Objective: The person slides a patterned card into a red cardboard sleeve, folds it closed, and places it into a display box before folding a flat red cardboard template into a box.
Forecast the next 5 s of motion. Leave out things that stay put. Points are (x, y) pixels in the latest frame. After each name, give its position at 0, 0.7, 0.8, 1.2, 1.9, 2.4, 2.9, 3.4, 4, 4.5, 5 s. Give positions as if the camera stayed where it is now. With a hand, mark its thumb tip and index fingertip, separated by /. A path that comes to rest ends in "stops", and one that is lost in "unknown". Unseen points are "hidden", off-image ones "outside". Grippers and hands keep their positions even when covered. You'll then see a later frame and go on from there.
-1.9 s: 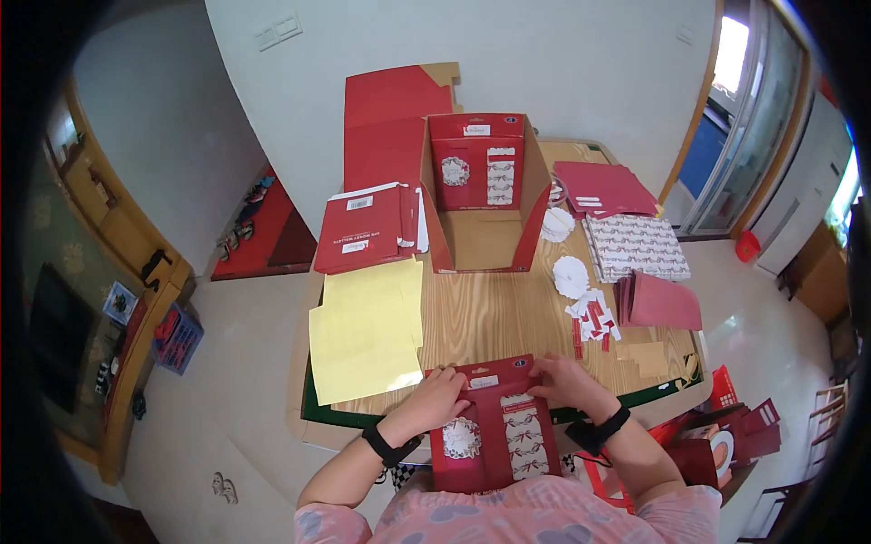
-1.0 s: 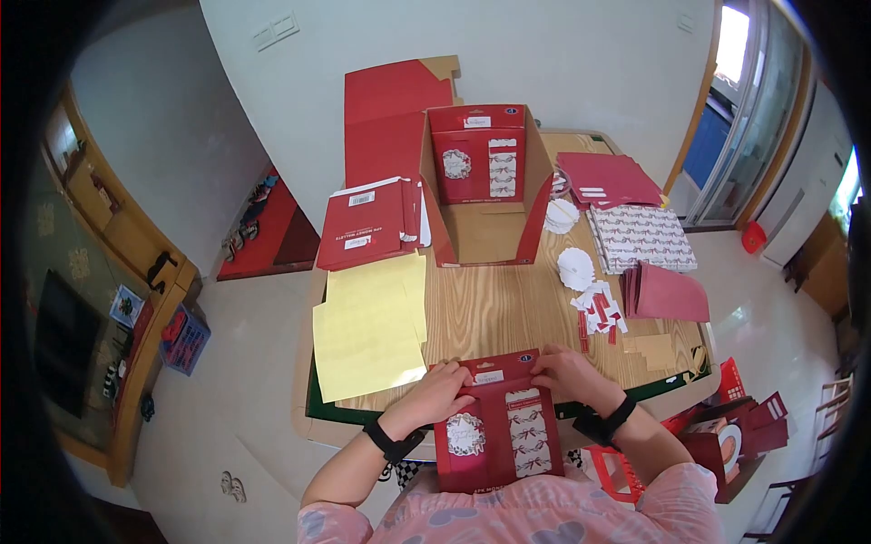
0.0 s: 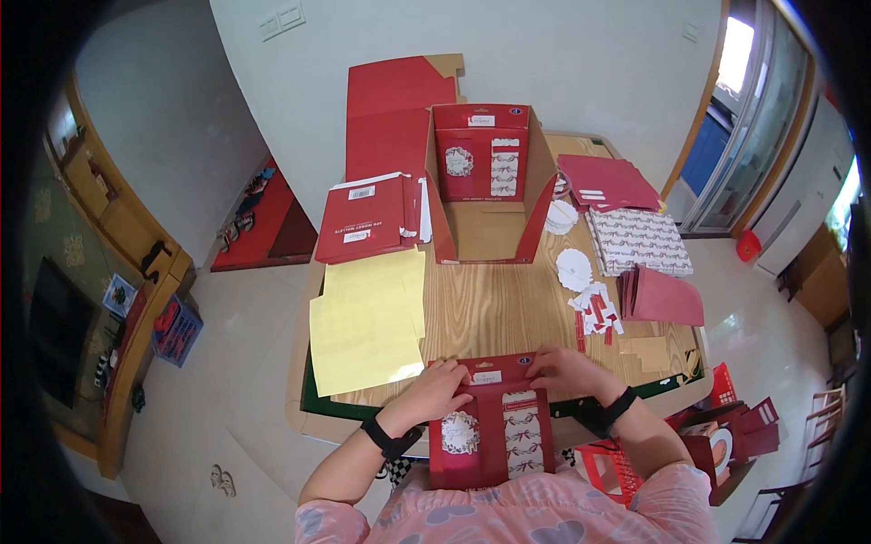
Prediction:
red windowed sleeve with patterned cards: (490, 424) (492, 421) (492, 421) (493, 421) (487, 424) (485, 421) (478, 415) (483, 419) (500, 361) (492, 346) (490, 339)
left hand: (469, 396)/(464, 382) (469, 396)/(464, 380) (469, 395)/(465, 378) (475, 395)/(480, 379) (473, 397)/(479, 381) (459, 395)/(461, 380) (422, 370)/(427, 359) (438, 398)/(430, 386) (417, 386)/(409, 343) (427, 355)/(430, 335) (415, 348)/(430, 330)
right hand: (536, 386)/(536, 375) (538, 380)/(535, 371) (537, 384)/(534, 370) (533, 391)/(530, 375) (542, 379)/(542, 376) (529, 385)/(531, 374) (526, 388)/(528, 377) (525, 389)/(523, 378) (561, 365)/(563, 332) (544, 333)/(539, 313) (543, 330)/(537, 311)

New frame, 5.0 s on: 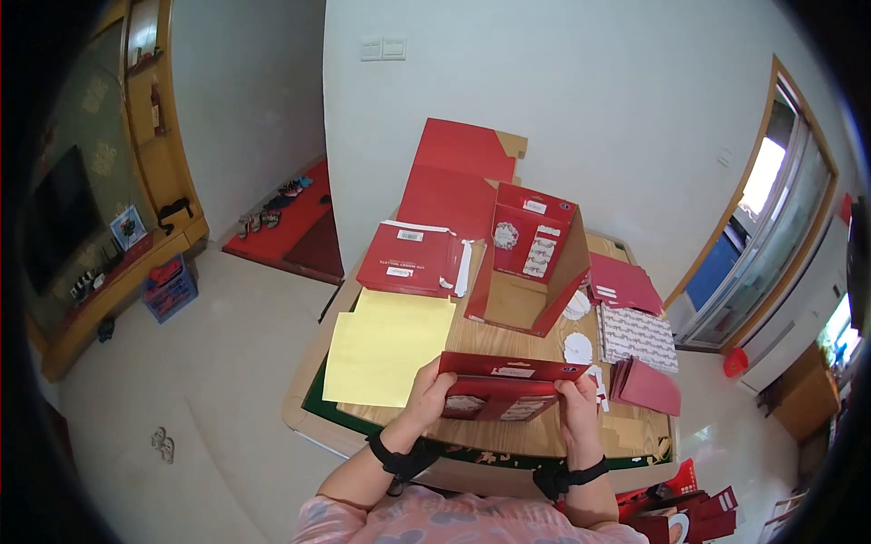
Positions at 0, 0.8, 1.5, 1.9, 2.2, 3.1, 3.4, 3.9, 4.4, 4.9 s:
red windowed sleeve with patterned cards: (506, 386) (496, 389) (505, 391) (551, 319) (598, 164) (526, 241) stops
left hand: (453, 375)/(469, 363) (454, 367)/(467, 359) (465, 390)/(470, 377) (427, 373)/(429, 360) (422, 385)/(421, 375) (419, 383)/(419, 374) (423, 383)/(422, 375) (407, 300)/(403, 286) (420, 297)/(420, 291) (393, 244)/(391, 244)
right hand: (555, 385)/(555, 368) (558, 380)/(553, 368) (555, 400)/(557, 390) (618, 334)/(623, 341) (650, 215)/(647, 220) (684, 459)/(703, 459) outside outside (655, 543)/(694, 538) outside

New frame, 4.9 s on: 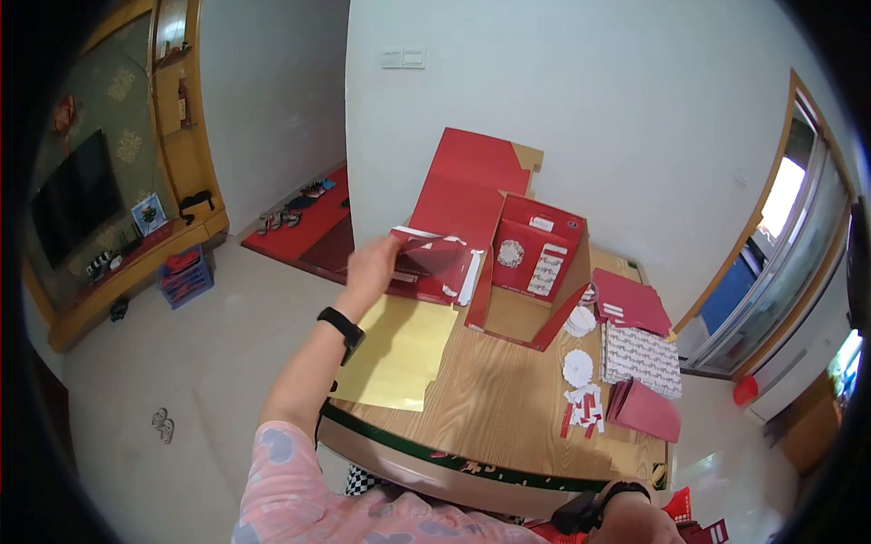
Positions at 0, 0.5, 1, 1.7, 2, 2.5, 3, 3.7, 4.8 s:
flat red cardboard box template: (425, 256) (431, 355) (500, 404) (504, 412) (507, 412) (566, 391) (488, 417) (485, 421) (486, 423)
left hand: (394, 247)/(392, 248) (322, 305)/(328, 304) (425, 402)/(436, 382) (419, 401)/(430, 399) (419, 402)/(431, 397) (430, 443)/(437, 441) (430, 397)/(432, 393) (465, 405)/(472, 379) (489, 378)/(487, 376)
right hand: outside (546, 413)/(567, 374) (557, 431)/(557, 419) (563, 437)/(564, 424) (565, 440)/(566, 425) (617, 433)/(619, 419) (547, 432)/(547, 419) (514, 416)/(521, 384) (524, 406)/(528, 384)

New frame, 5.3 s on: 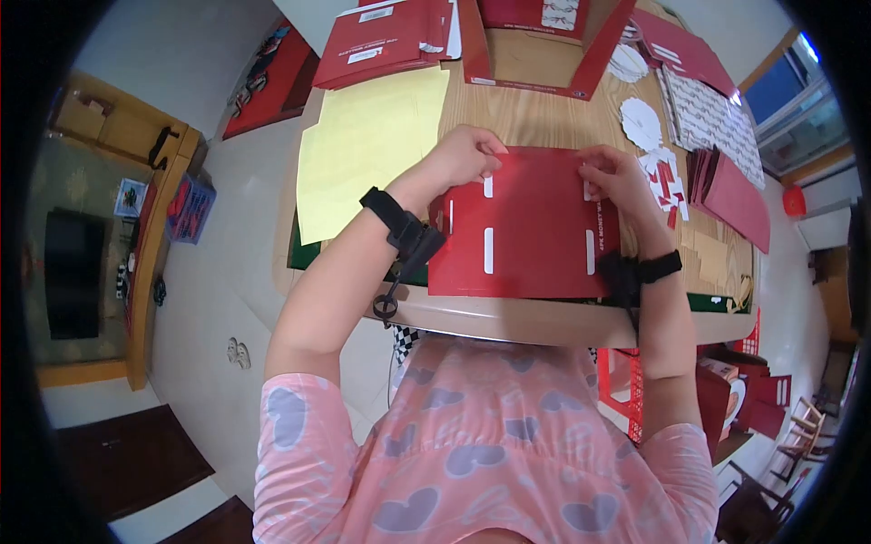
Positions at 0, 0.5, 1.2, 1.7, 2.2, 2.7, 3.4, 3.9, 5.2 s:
flat red cardboard box template: (525, 224) (529, 223) (539, 226) (537, 229) (544, 230) (545, 229) (541, 225) stops
left hand: (497, 166)/(501, 159) (516, 171)/(515, 153) (521, 176)/(521, 158) (528, 173)/(529, 153) (578, 176)/(582, 157) (565, 176)/(564, 158) (517, 185)/(534, 172) (527, 215)/(555, 184) (533, 209)/(553, 178)
right hand: (581, 171)/(578, 162) (583, 173)/(578, 163) (585, 176)/(583, 160) (584, 175)/(579, 164) (595, 175)/(591, 168) (584, 175)/(585, 171) (577, 189)/(578, 177) (583, 192)/(584, 179) (583, 185)/(587, 176)

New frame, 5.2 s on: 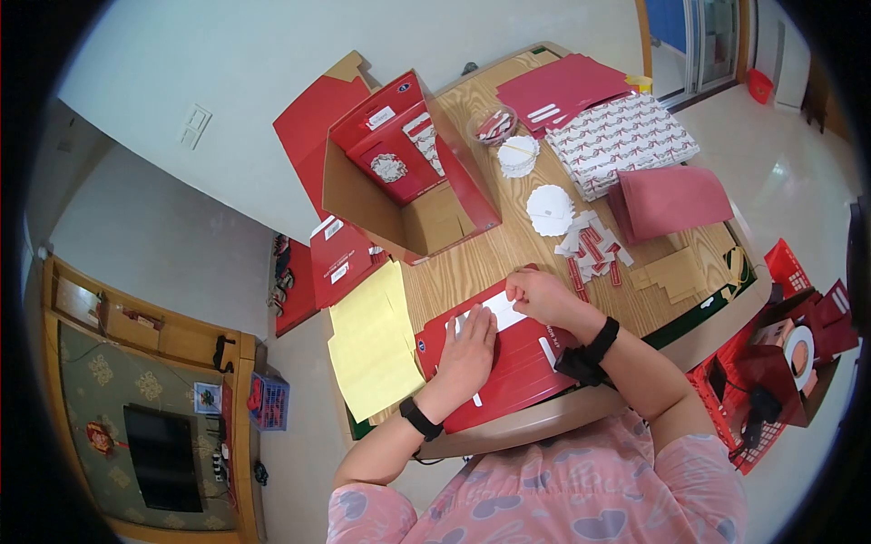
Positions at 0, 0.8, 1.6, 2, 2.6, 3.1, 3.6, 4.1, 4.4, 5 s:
left hand: (486, 346)/(490, 315) (476, 355)/(488, 318) (478, 361)/(487, 326) (472, 367)/(486, 328) (466, 374)/(477, 335) (466, 375)/(477, 337) (467, 375)/(476, 338) (466, 355)/(474, 329) (463, 347)/(467, 335) (476, 336)/(469, 332)
right hand: (518, 304)/(516, 296) (517, 306)/(509, 300) (519, 305)/(511, 297) (518, 307)/(511, 298) (518, 307)/(510, 298) (518, 307)/(511, 298) (517, 306)/(510, 299) (509, 311)/(509, 300) (507, 317)/(509, 301) (513, 313)/(513, 305)

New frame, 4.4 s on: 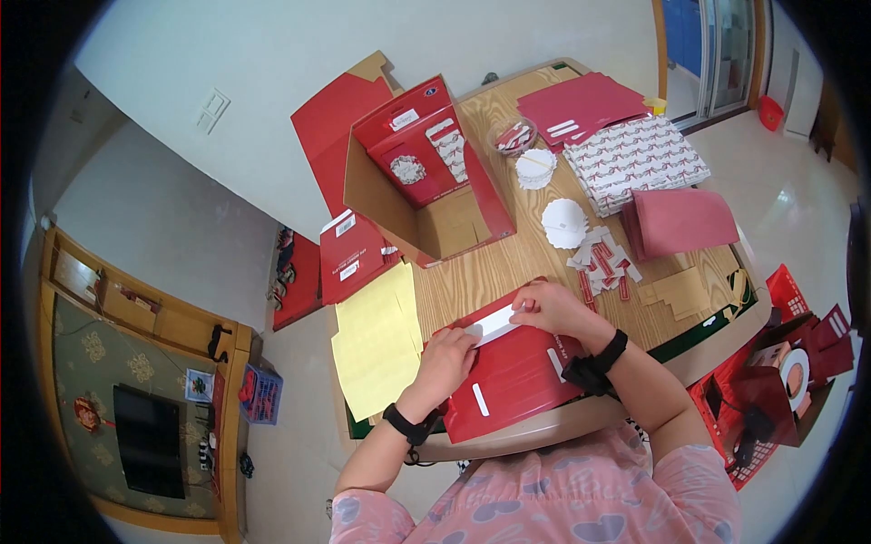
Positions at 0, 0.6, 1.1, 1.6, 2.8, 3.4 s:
left hand: (472, 352)/(476, 340) (485, 341)/(478, 337) (489, 346)/(482, 342) (485, 347)/(483, 341) (482, 350)/(483, 341) (493, 342)/(489, 335)

